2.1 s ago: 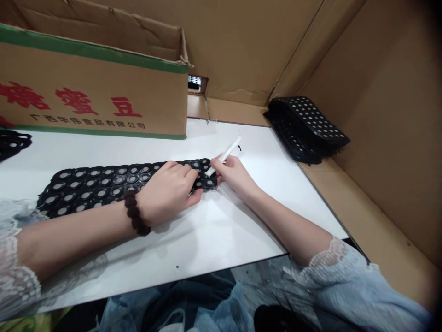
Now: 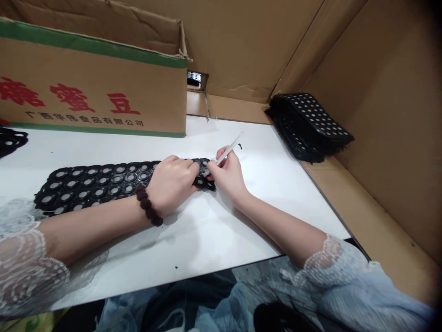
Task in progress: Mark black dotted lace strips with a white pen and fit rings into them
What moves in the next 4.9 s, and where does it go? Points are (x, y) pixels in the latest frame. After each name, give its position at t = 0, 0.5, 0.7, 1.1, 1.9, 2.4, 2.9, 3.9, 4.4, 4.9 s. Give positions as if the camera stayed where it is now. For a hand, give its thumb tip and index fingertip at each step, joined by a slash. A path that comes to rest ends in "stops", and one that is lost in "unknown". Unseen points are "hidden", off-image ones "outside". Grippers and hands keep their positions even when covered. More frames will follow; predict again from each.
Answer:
black dotted lace strip: (125, 181) (126, 182) (125, 181) (125, 181) (126, 179) (126, 181) (124, 181) (133, 171) (131, 172) (129, 171)
white pen: (225, 154) (221, 149) (215, 148) (220, 150) (228, 157) (228, 158) (220, 155) (243, 161) (238, 163) (244, 161)
left hand: (194, 179)/(192, 179) (194, 180)/(192, 180) (197, 179)/(192, 180) (195, 181)/(191, 181) (198, 187)/(189, 190) (199, 187)/(190, 190) (198, 183)/(191, 185) (201, 162)/(204, 157) (202, 163)/(203, 161) (207, 159)/(203, 158)
right hand: (212, 163)/(217, 159) (208, 164)/(212, 160) (207, 166)/(209, 161) (209, 164)/(212, 160) (213, 171)/(220, 165) (213, 170)/(218, 167) (210, 174)/(212, 170) (223, 158)/(226, 156) (219, 158)/(214, 163) (223, 155)/(224, 162)

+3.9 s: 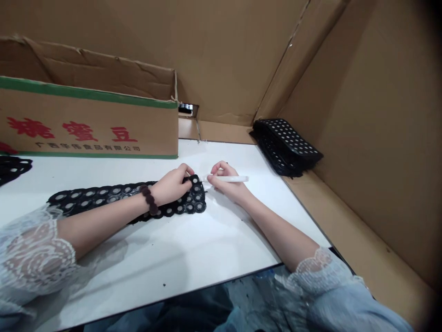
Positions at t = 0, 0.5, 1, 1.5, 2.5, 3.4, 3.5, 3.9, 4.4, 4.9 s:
white pen: (228, 179) (223, 180) (227, 178) (224, 183) (219, 184) (225, 185) (224, 185) (224, 185) (214, 193) (227, 180)
left hand: (191, 180)/(195, 176) (192, 181)/(194, 180) (196, 178)/(193, 177) (197, 179)/(195, 181) (195, 176)/(192, 181) (200, 183)/(196, 187) (199, 183)/(196, 187) (198, 185)/(193, 189) (198, 185)/(194, 191) (197, 188)/(193, 184)
right hand: (209, 176)/(213, 175) (207, 176)/(202, 181) (209, 174)/(211, 180) (206, 178)/(207, 182) (205, 175)/(207, 178) (205, 183)/(208, 186) (205, 183)/(207, 186) (205, 183)/(207, 187) (200, 181)/(202, 184) (208, 179)/(211, 184)

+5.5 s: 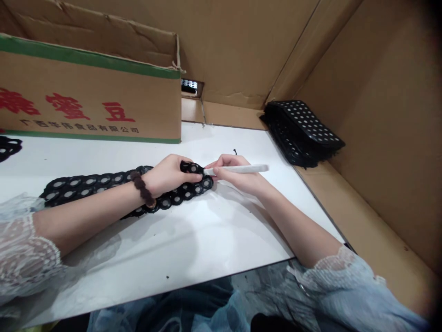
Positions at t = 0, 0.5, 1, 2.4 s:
white pen: (237, 170) (225, 181) (216, 185) (232, 177)
right hand: (215, 170)/(218, 174) (208, 175)/(209, 178) (205, 169)/(206, 172) (210, 173)/(212, 177)

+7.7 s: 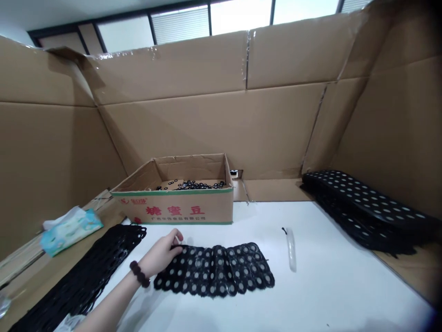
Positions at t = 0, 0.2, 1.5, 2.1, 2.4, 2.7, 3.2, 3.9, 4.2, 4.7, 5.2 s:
black dotted lace strip: (214, 270) (217, 271) (263, 283) (258, 285) (259, 285) (257, 282) (256, 279) (263, 285) (261, 286) (263, 286) (259, 286)
left hand: (180, 248)/(182, 244) (189, 236)/(189, 234) (223, 243)/(226, 239) (219, 243)/(224, 229) (216, 236)/(224, 235) (207, 229)/(212, 232) (209, 233)/(213, 237) (216, 240)/(219, 242) (224, 246)/(225, 243) (216, 236)/(216, 246) (208, 226)/(217, 246)

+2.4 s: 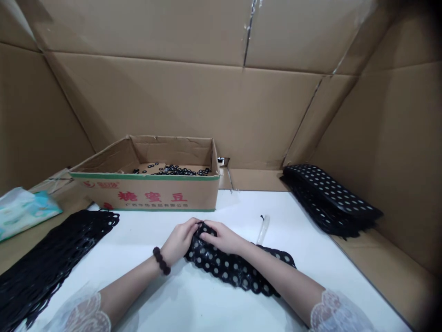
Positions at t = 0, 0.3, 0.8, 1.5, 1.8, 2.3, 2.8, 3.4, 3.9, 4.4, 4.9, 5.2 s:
small black ring: hidden hidden hidden hidden hidden hidden (189, 236) (186, 238) (170, 231) hidden hidden hidden
left hand: (198, 224)/(206, 222) (189, 217)/(194, 219) (190, 220)/(194, 223) (198, 227)/(200, 229) (205, 233)/(206, 230) (197, 224)/(198, 233) (190, 214)/(198, 233) (173, 208)/(198, 231) (149, 206)/(192, 222) (159, 207)/(169, 225) (174, 211)/(166, 226) (176, 212)/(160, 219)
right hand: (203, 234)/(198, 234) (203, 232)/(205, 235) (206, 233)/(209, 235) (210, 225)/(204, 224) (210, 223)/(207, 225) (205, 235)/(205, 227) stops

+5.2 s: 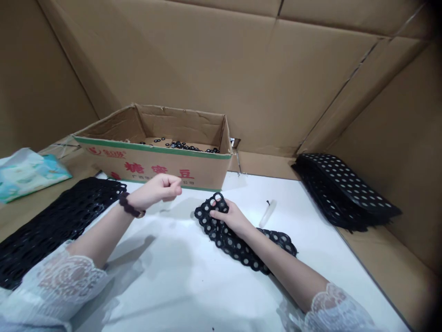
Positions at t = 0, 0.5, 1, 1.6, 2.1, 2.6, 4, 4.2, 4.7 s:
black dotted lace strip: (240, 248) (240, 247) (242, 240) (238, 234) (237, 233) (235, 232) (236, 233) (236, 233) (230, 246)
left hand: (183, 187)/(167, 192) (160, 105)/(148, 116) (205, 190)/(200, 194) (214, 209)/(206, 207) (209, 201)/(209, 190) (212, 203)/(213, 193) (210, 196)/(206, 197) (208, 199)/(205, 196) (213, 206)/(213, 207)
right hand: (211, 212)/(214, 205) (212, 212)/(214, 205) (218, 204)/(220, 197) (224, 200)/(228, 193) (226, 200)/(231, 192) (227, 199)/(230, 193) (230, 201)/(231, 195) (228, 201)/(230, 195) (219, 210)/(218, 208)

